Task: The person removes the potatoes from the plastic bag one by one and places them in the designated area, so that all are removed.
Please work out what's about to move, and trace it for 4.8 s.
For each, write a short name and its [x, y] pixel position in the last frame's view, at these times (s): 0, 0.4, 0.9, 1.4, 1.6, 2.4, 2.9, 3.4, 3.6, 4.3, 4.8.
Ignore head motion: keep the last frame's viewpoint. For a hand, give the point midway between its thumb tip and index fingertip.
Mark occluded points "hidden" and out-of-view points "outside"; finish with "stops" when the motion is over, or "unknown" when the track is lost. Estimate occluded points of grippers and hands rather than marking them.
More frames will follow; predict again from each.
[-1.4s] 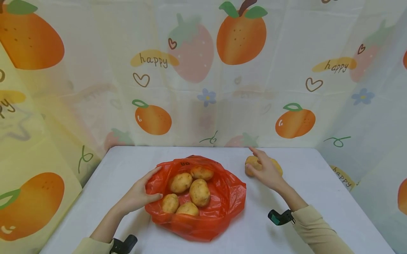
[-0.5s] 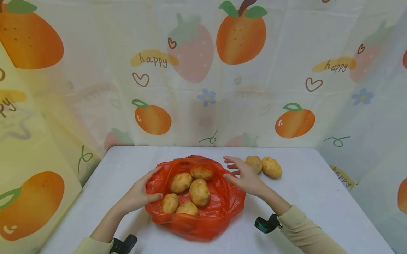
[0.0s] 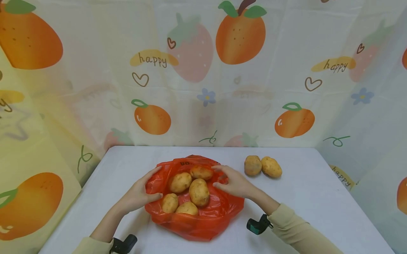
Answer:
large yellow potato: [199, 192] [199, 192] [199, 192] [199, 192] [199, 192] [199, 192] [200, 193] [203, 193] [204, 194] [210, 189] [218, 183]
right hand: [209, 176] [204, 180] [200, 184] [198, 188] [197, 188] [194, 187] [195, 188] [196, 189] [198, 189] [206, 184] [213, 180]

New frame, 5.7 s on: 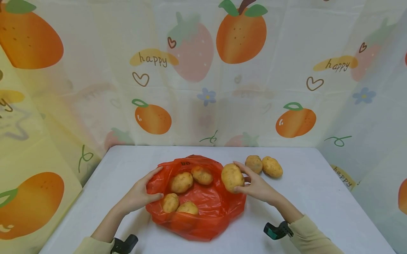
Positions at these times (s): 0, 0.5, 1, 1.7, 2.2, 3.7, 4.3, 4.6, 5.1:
large yellow potato: [233, 178] [244, 172] [257, 167] [279, 160] [287, 161] [293, 168] stops
right hand: [229, 174] [242, 169] [256, 165] [279, 157] [286, 156] [293, 165] stops

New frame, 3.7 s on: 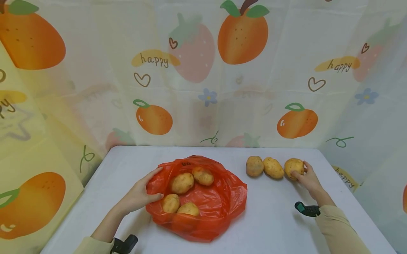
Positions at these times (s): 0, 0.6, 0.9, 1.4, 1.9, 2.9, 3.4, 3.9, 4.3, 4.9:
right hand: [294, 166] [293, 167] [294, 167] [294, 165] [292, 165] [291, 165] [291, 165] [293, 163] [291, 159] [277, 151]

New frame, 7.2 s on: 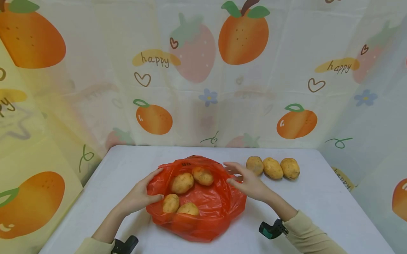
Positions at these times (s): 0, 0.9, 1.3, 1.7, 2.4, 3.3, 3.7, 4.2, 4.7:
oval yellow potato: [188, 211] [188, 211] [188, 211] [188, 211] [187, 212] [189, 213] [192, 213] [195, 212] [198, 207]
right hand: [221, 172] [202, 189] [195, 196] [190, 202] [184, 209] [182, 212] [184, 213] [189, 210] [193, 205]

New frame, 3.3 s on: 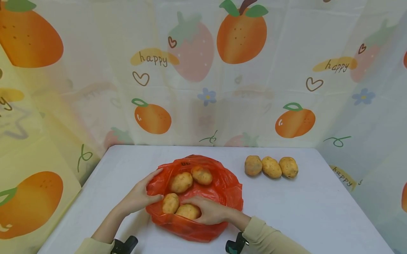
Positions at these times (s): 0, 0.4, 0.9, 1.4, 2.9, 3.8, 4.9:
oval yellow potato: [188, 212] [190, 213] [194, 211] [197, 207] [218, 192] [241, 179] [255, 177]
right hand: [181, 212] [183, 212] [188, 209] [192, 204] [215, 188] [239, 177] [252, 174]

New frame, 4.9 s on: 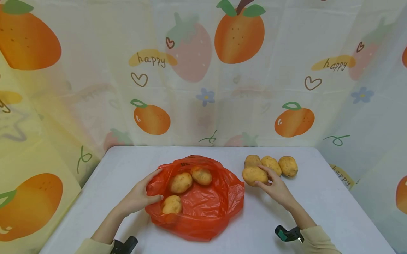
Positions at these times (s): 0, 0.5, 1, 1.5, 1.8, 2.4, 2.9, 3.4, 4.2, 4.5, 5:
right hand: [252, 173] [253, 177] [255, 178] [255, 179] [256, 179] [255, 179] [256, 179] [257, 178] [260, 172] [257, 170] [248, 169]

